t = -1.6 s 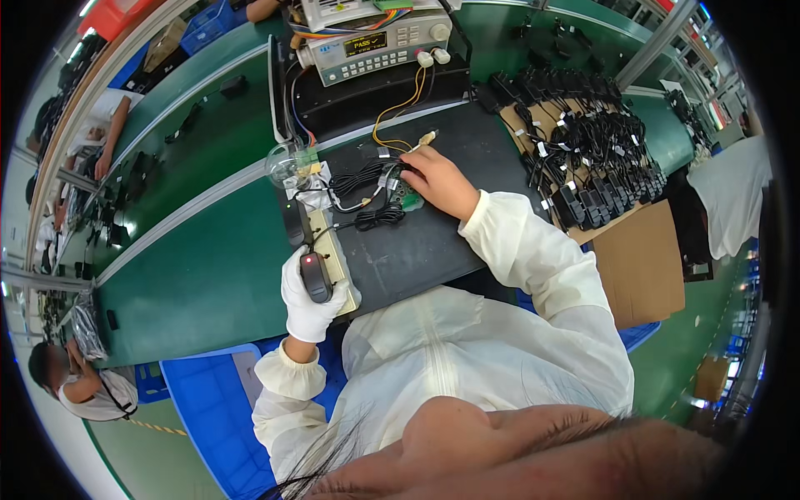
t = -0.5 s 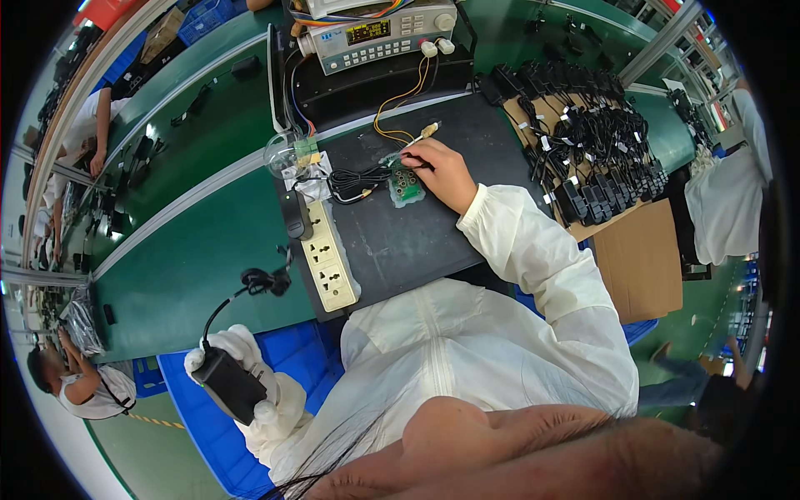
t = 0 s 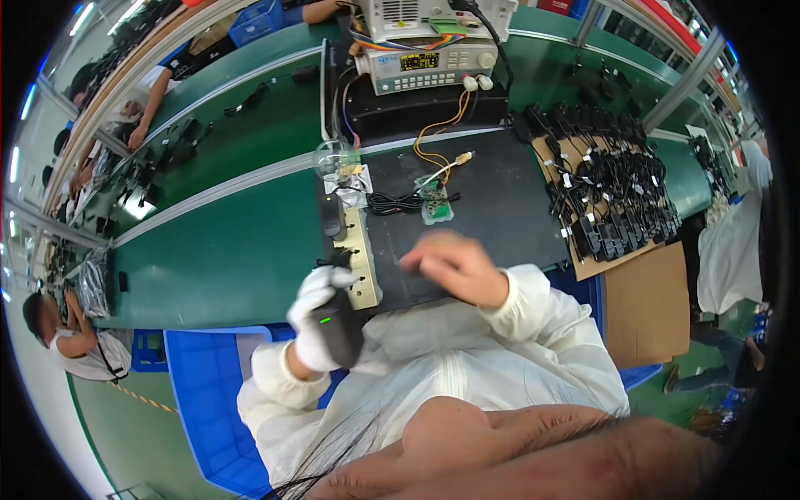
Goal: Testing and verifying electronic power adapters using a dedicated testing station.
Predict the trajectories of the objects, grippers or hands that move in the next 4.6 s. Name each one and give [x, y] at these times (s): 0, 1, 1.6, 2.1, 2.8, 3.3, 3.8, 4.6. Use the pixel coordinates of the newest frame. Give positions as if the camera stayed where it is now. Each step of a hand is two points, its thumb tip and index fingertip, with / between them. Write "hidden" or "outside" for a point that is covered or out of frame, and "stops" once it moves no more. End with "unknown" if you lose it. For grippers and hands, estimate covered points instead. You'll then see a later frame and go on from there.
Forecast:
black power adapter with cable: [339, 327] [524, 89] hidden hidden hidden hidden hidden hidden
black power adapter with cable: [305, 75] [305, 75] [305, 75] [305, 75] [231, 102] [377, 352] [489, 343] [329, 291]
left hand: [392, 354]/[327, 293] [305, 262]/[286, 239] [288, 124]/[263, 113] [282, 86]/[263, 74] [227, 116]/[242, 111] [406, 358]/[408, 354] [390, 350]/[370, 287] [332, 271]/[323, 241]
right hand: [427, 276]/[412, 248] [522, 93]/[529, 81] [517, 207]/[510, 205] [504, 248]/[497, 239] [493, 206]/[480, 202] [360, 316]/[345, 340] [443, 346]/[411, 361] [455, 247]/[448, 272]

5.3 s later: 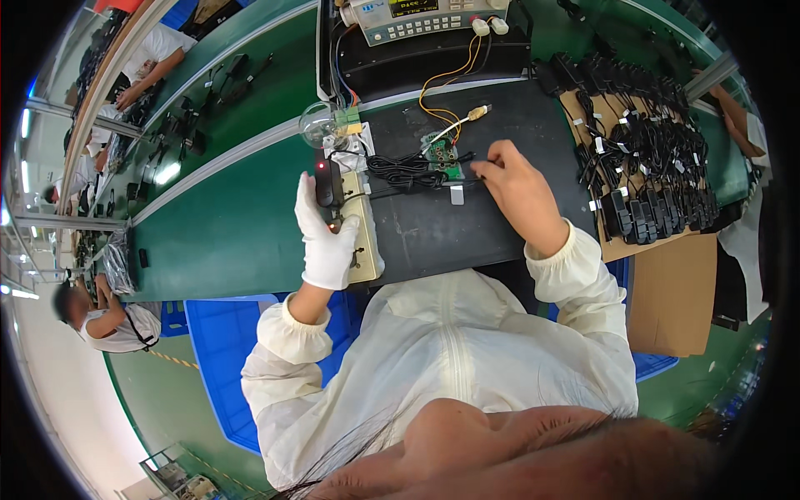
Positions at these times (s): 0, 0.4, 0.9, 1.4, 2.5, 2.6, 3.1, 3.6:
black power adapter with cable: [328, 182] [328, 181] [274, 191] [234, 338] [555, 10] [564, 22] [551, 34] [580, 12]
left hand: [348, 210]/[305, 176] [341, 195]/[317, 161] [300, 197]/[280, 157] [260, 355]/[198, 289] [357, 288]/[327, 261] [361, 285]/[332, 255] [334, 268]/[315, 241] [293, 212]/[288, 193]
right hand: [486, 181]/[479, 169] [454, 148]/[451, 137] [455, 146]/[453, 134] [458, 143]/[459, 123] [558, 9]/[567, 3] [564, 27]/[569, 16] [563, 15]/[561, 10] [559, 125]/[548, 115]

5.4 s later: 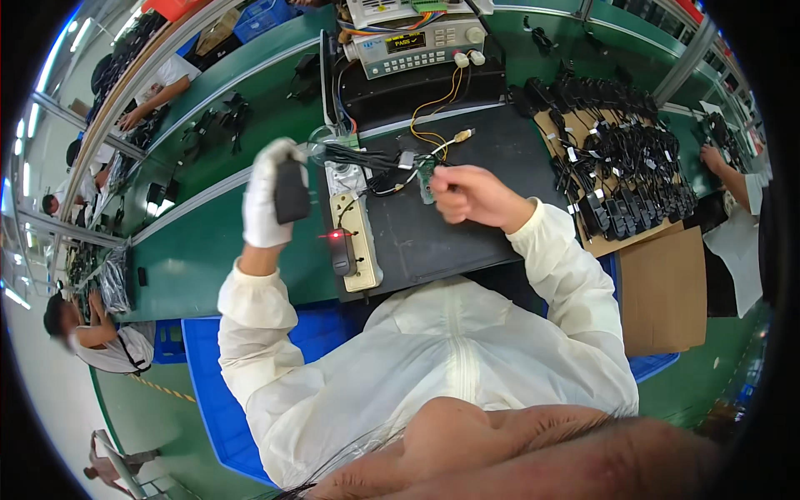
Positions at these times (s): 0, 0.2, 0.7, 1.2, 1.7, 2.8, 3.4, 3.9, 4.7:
black power adapter with cable: [342, 251] [342, 251] [342, 251] [342, 248] [299, 288] [538, 36] hidden hidden hidden
black power adapter with cable: [291, 191] [324, 210] [337, 208] [330, 200] stops
black power adapter with cable: hidden hidden hidden hidden hidden hidden [174, 169] [180, 176] [322, 308]
left hand: [270, 168]/[297, 152] [311, 179]/[329, 179] [332, 175]/[337, 173] [363, 263]/[337, 233] [347, 321]/[283, 260] [288, 230]/[258, 217] [222, 159]/[211, 148] [192, 179]/[186, 174] [305, 310]/[332, 286]
right hand: [432, 185]/[430, 201] [436, 186]/[437, 203] [440, 160]/[438, 150] [438, 155]/[436, 144] [439, 159]/[437, 150] [537, 29]/[544, 33] [557, 73]/[562, 65] [563, 133]/[557, 128] [414, 300]/[395, 280]

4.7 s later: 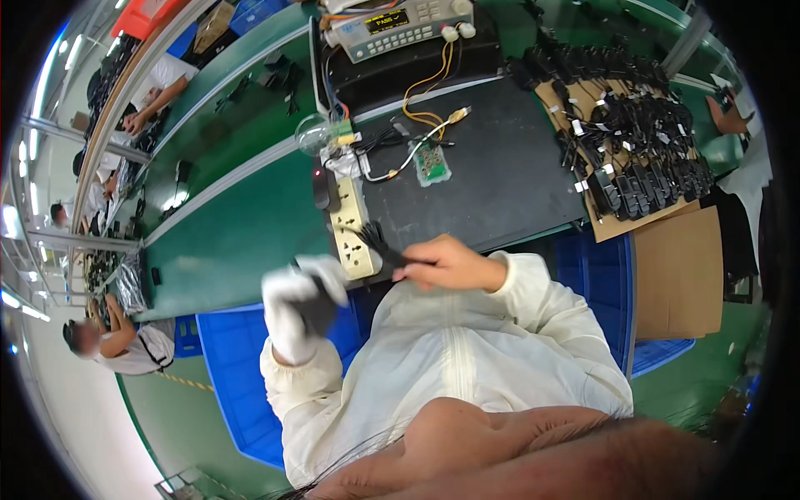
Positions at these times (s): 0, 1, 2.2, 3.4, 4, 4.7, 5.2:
black power adapter with cable: [324, 187] [324, 187] [215, 305] [531, 35] hidden hidden hidden
black power adapter with cable: [315, 306] [344, 246] [337, 246] stops
black power adapter with cable: hidden hidden hidden [197, 159] [197, 159] [216, 155] [182, 167]
left hand: [289, 314]/[315, 288] [348, 219]/[327, 203] [240, 332]/[191, 280] [338, 296]/[311, 276] [242, 198]/[224, 197] [230, 155]/[215, 151] [204, 158]/[180, 143]
right hand: [412, 290]/[394, 270] [455, 148]/[454, 136] [430, 153]/[430, 142] [522, 30]/[537, 19] [527, 38]/[520, 34] [481, 216]/[473, 211] [452, 215]/[441, 209]

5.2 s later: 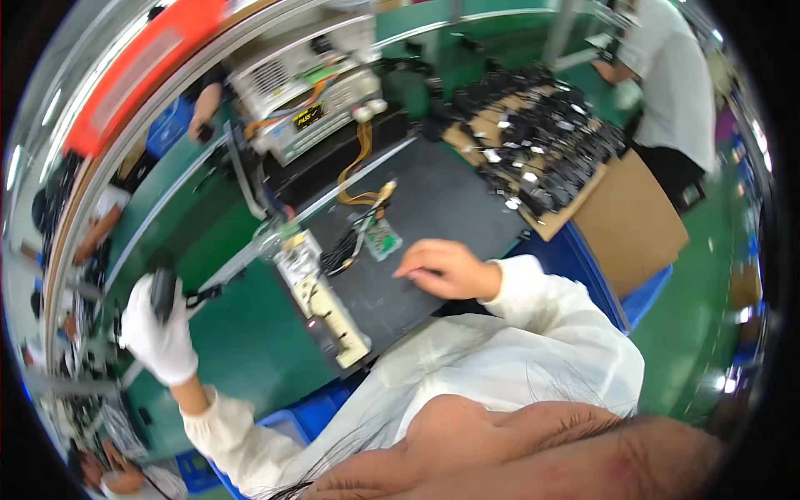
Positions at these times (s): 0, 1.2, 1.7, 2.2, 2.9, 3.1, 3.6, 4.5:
black power adapter with cable: [325, 337] [325, 337] [325, 337] [325, 337] [323, 338] [310, 370] [285, 439] [413, 58]
black power adapter with cable: [162, 295] [272, 323] [291, 303] [293, 290] [292, 294] stops
left hand: [172, 287]/[147, 274] [248, 332]/[241, 304] [281, 285]/[281, 275] [295, 272]/[296, 266] [352, 341]/[311, 315] [347, 361]/[292, 342] [340, 449]/[246, 418] [318, 340]/[285, 327]
right hand: [416, 273]/[405, 272] [409, 284]/[419, 308] [375, 310]/[382, 313] [378, 214]/[372, 207] [375, 215]/[364, 204] [373, 217]/[363, 209] [376, 229]/[365, 218] [410, 66]/[428, 54]

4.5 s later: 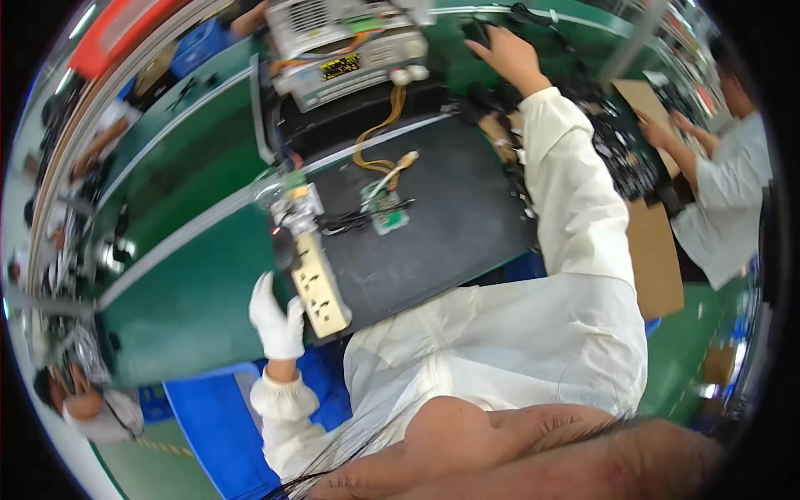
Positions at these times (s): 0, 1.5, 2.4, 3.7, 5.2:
black power adapter with cable: [285, 247] [285, 244] [382, 255] [460, 105] hidden
left hand: [301, 296]/[271, 275] [317, 256]/[280, 219] [420, 290]/[381, 231] [242, 268]/[196, 248] [89, 254]/[80, 250]
right hand: [471, 42]/[493, 35] [392, 191]/[390, 184] [418, 257]/[391, 235] [468, 111]/[466, 92] [89, 109]/[93, 94]

